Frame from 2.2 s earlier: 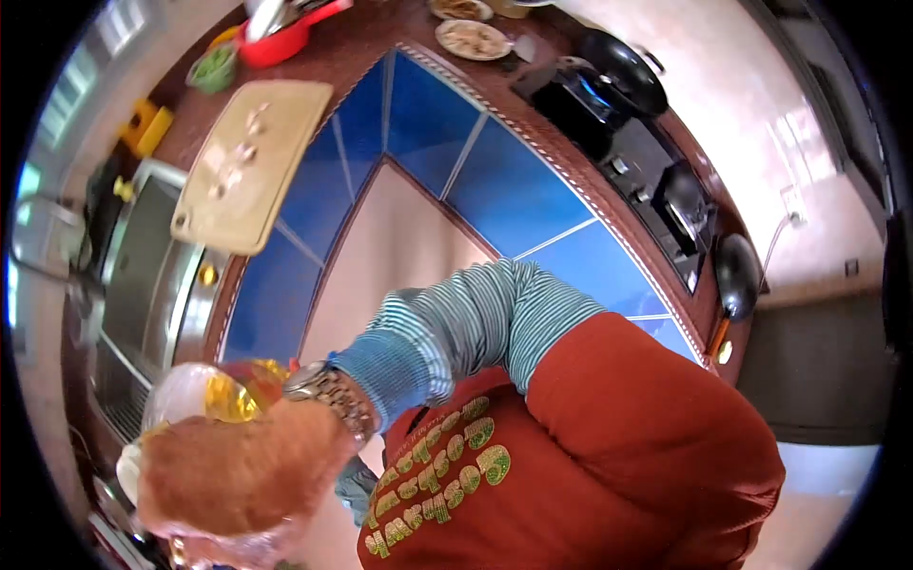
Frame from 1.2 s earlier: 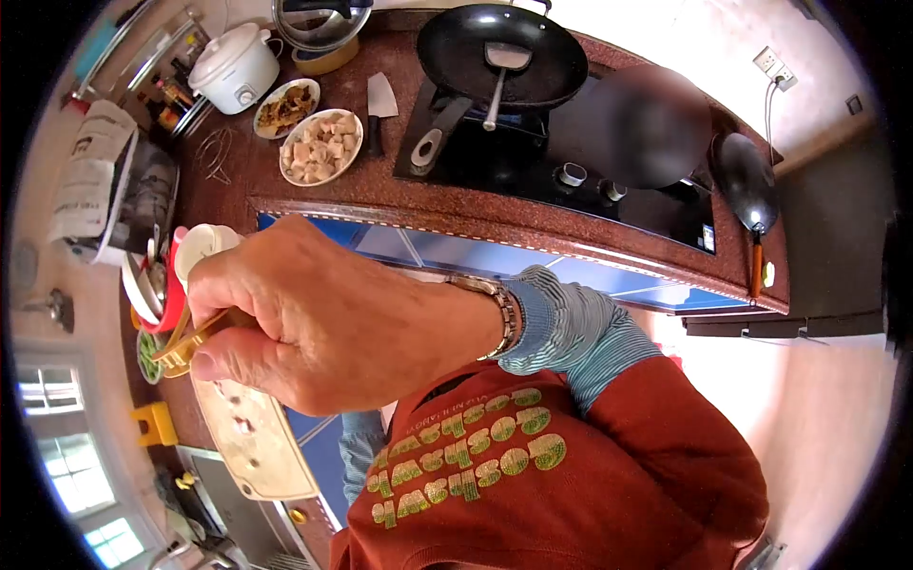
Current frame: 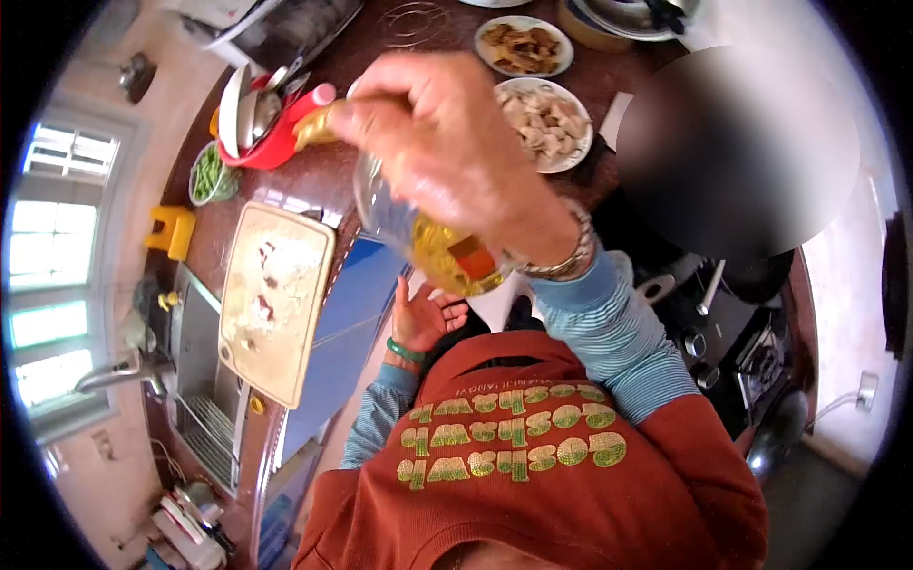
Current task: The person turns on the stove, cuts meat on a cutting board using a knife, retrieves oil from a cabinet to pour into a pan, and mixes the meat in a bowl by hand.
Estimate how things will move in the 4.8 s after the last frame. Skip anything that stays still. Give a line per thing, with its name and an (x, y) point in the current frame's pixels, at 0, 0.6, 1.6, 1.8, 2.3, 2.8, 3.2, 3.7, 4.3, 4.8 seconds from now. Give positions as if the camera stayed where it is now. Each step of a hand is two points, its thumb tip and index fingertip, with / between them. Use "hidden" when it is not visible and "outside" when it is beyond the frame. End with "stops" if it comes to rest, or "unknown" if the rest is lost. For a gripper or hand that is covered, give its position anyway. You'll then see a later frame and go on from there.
large plastic cooking oil bottle: (428, 228) (356, 69) (374, 50) stops
large black wok with gray handle: (742, 271) hidden (789, 214) (798, 233) (796, 246) (789, 244) (783, 239) (768, 227) (753, 221) (754, 223)
metal spatula: (712, 285) (712, 285) (742, 237) (763, 266) (795, 329) (780, 319) (787, 316) (787, 309) (781, 259) (780, 283)
left hand: (403, 277)/(445, 273) (329, 120)/(353, 104) (681, 298)/(681, 277) (674, 273)/(678, 255) (669, 208)/(667, 205) (665, 192)/(674, 194) (663, 189)/(670, 193) (642, 171)/(664, 144) (624, 117)/(651, 105) (638, 131)/(660, 115)
right hand: (344, 117)/(360, 133) (287, 1)/(303, 9) (716, 293)/(735, 290) (773, 346)/(775, 337) (846, 376)/(842, 360) (838, 377)/(831, 358) (835, 372)/(830, 356) (833, 358)/(826, 341) (824, 319)/(816, 304) (838, 338)/(826, 326)

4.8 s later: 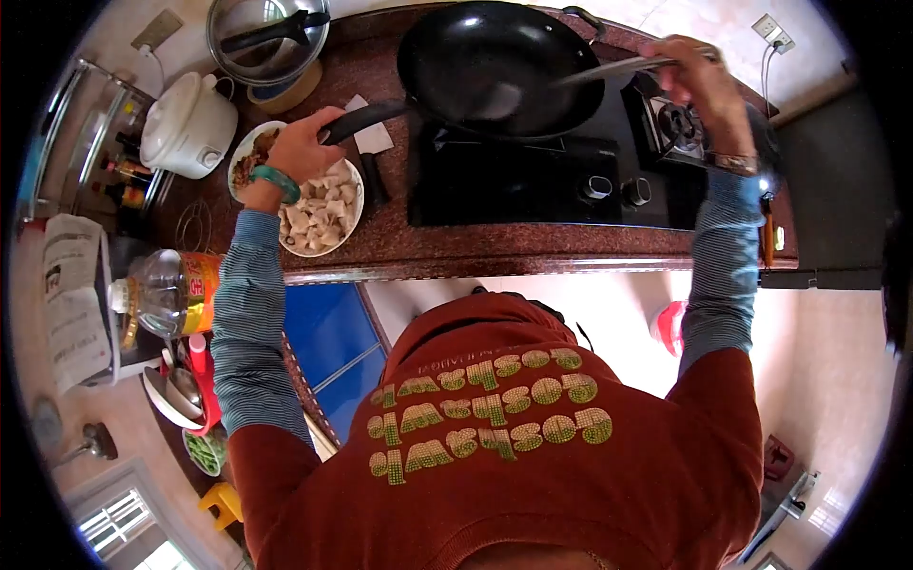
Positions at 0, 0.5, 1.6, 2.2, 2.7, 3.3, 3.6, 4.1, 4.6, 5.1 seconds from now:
large plastic cooking oil bottle: (174, 294) (174, 294) (174, 294) (174, 294) (169, 273) (236, 242) (382, 293) (444, 244) (386, 227) (375, 208)
metal spatula: (571, 80) (604, 80) (564, 108) stops
left hand: (341, 148)/(343, 115) (352, 151)/(353, 117) (293, 259)/(283, 258) (256, 345)/(259, 343) (252, 348)/(260, 340) (267, 356)/(283, 323) (333, 354)/(347, 314) (367, 338)/(377, 297) (337, 325)/(321, 292) (323, 306)/(297, 276)
right hand: (667, 44)/(646, 51) (691, 53)/(671, 61) (606, 174)/(611, 154) (203, 321)/(184, 311) (113, 336)/(118, 326) (144, 321)/(138, 294) (363, 281)/(328, 228) (526, 154)/(494, 118) (484, 91)/(501, 47) (485, 69)/(509, 47)

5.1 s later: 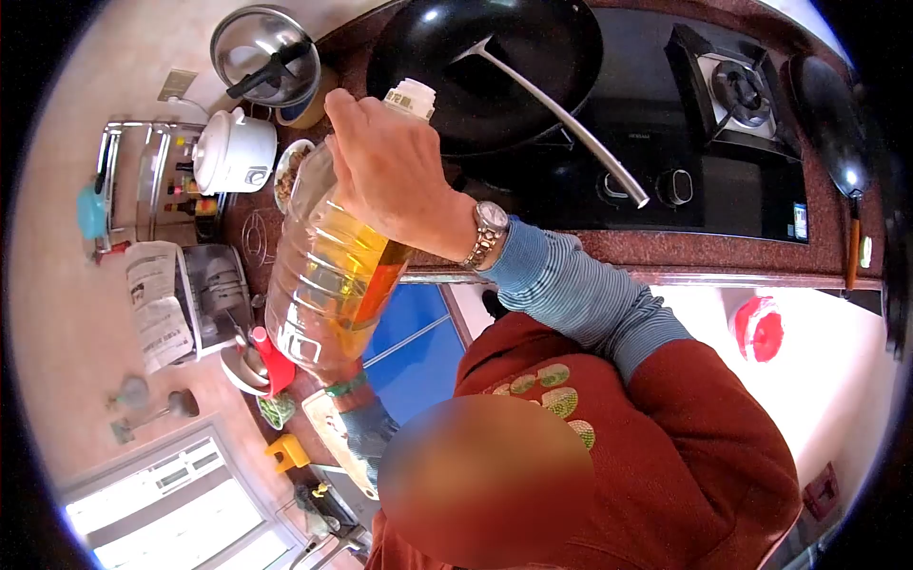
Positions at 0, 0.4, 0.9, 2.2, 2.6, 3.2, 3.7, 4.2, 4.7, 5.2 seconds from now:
large plastic cooking oil bottle: (342, 249) (342, 246) (338, 242) (330, 245) (329, 248) (328, 245) (328, 244) (333, 247) (356, 244) (383, 232)
left hand: (305, 334)/(295, 305) (301, 329)/(288, 304) (301, 329)/(288, 305) (297, 325)/(279, 306) (293, 323)/(275, 306) (290, 319)/(272, 305) (291, 319)/(277, 306) (304, 322)/(288, 309) (339, 315)/(322, 304) (362, 334)/(368, 294)
right hand: (334, 144)/(340, 115) (340, 132)/(350, 106) (342, 128)/(352, 99) (341, 129)/(355, 100) (341, 130)/(357, 105) (340, 132)/(356, 105) (340, 131)/(358, 109) (342, 134)/(362, 109) (325, 121)/(343, 104) (191, 359)/(157, 328)

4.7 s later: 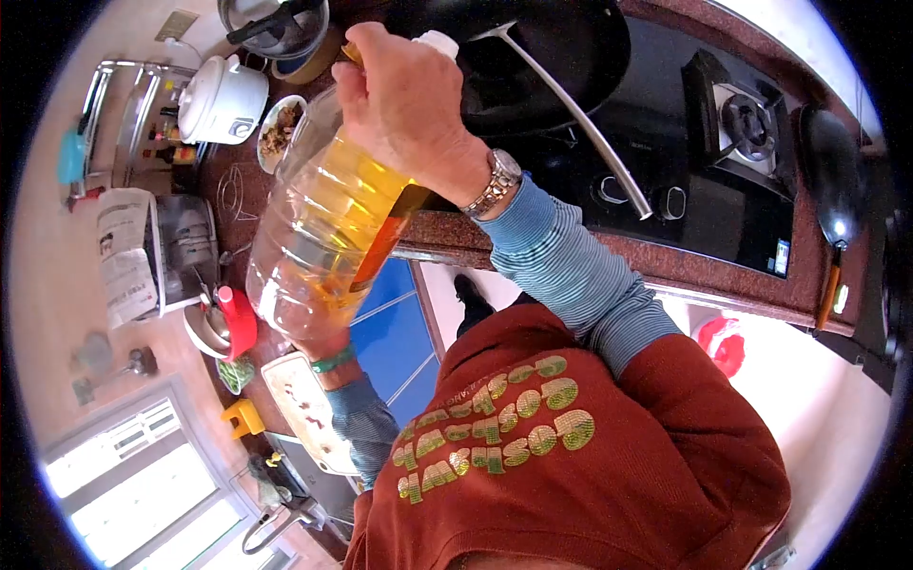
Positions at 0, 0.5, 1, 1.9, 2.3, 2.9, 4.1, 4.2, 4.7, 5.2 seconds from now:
large plastic cooking oil bottle: (340, 211) (291, 280) (328, 514) (459, 516) (465, 531) (450, 541) (460, 540) (454, 544) (451, 528) (433, 488)
gold bottle cap: hidden (360, 488) (360, 488) (363, 493) (370, 495) (446, 531) (462, 523) (458, 529) (456, 517) (434, 483)
blue cabinet door: hidden (425, 447) (425, 447) (425, 447) (425, 447) (425, 447) (425, 447) (425, 447) (425, 447) (454, 438)
left hand: (314, 285)/(297, 271) (335, 305)/(345, 264) (388, 467)/(397, 465) (464, 525)/(465, 521) (470, 534)/(473, 534) (455, 546)/(453, 540) (463, 540)/(465, 539) (459, 546)/(462, 546) (452, 535)/(453, 529) (429, 499)/(433, 496)
right hand: (339, 76)/(362, 60) (161, 331)/(125, 293) (332, 513)/(317, 511) (366, 511)/(354, 509) (378, 518)/(372, 515) (442, 544)/(437, 548) (451, 538)/(449, 538) (444, 536)/(442, 535) (403, 522)/(408, 520) (447, 510)/(449, 506)

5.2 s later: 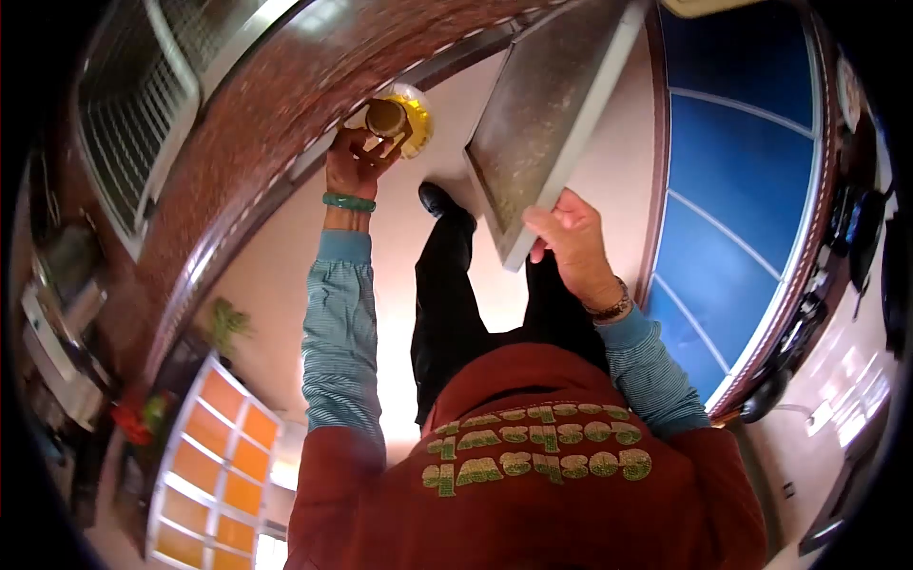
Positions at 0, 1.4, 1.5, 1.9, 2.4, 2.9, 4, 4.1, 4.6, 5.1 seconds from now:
metal spatula: hidden hidden hidden hidden hidden hidden (864, 275) (864, 275) (868, 271) (877, 303)
blue cabinet door: (549, 121) (507, 79) (475, 68) (516, 46) (631, 25) hidden hidden hidden hidden hidden
left hand: (351, 130)/(364, 133) (362, 146)/(374, 144) (346, 219)/(355, 223) (448, 273)/(442, 264) unknown
right hand: (532, 212)/(524, 205) (428, 171)/(426, 154) (391, 156)/(393, 126) (408, 131)/(400, 129) (765, 148)/(761, 142) (774, 145)/(768, 143) (836, 266)/(831, 259) (839, 307)/(834, 296) (861, 298)/(866, 299) (878, 339)/(876, 330)

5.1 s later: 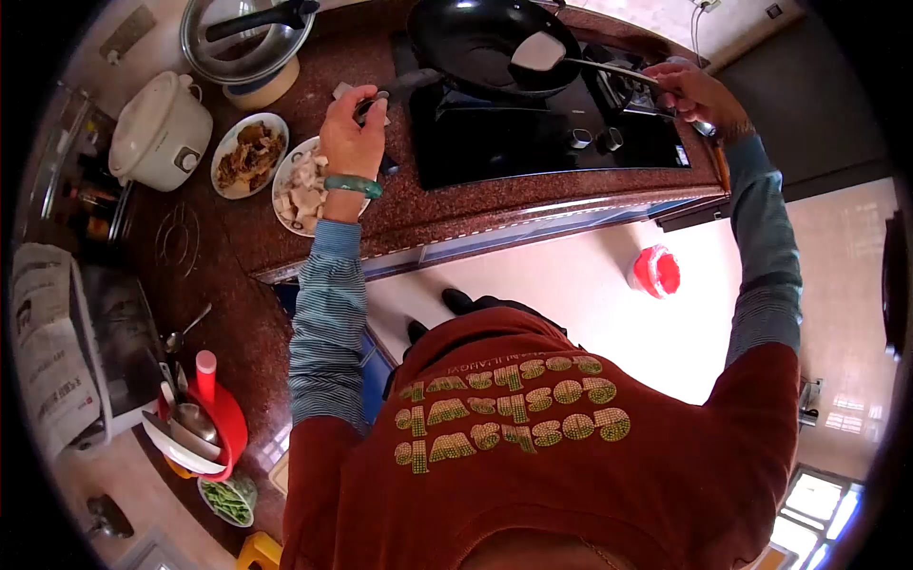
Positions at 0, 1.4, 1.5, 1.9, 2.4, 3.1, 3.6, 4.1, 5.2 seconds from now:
large black wok with gray handle: (495, 43) (512, 55) (512, 55) (512, 55) (512, 55) (512, 55) (512, 55) hidden hidden
metal spatula: (599, 66) (579, 83) (575, 87) (599, 92) (599, 114) (660, 260) hidden hidden hidden
white bowl of raw meat chunks: (307, 188) (327, 182) (328, 177) (337, 190) (376, 247) (403, 351) (393, 543) outside outside
left hand: (380, 103)/(371, 91) (311, 216)/(303, 215) (315, 212)/(308, 207) (324, 228)/(324, 221) (356, 297)/(349, 284) (403, 413)/(389, 396) (409, 564)/(390, 559) outside outside
right hand: (659, 74)/(644, 72) (625, 116)/(631, 115) (620, 121)/(626, 119) (638, 127)/(644, 123) (629, 145)/(624, 124) (472, 387)/(454, 352) (414, 569)/(375, 568) outside outside

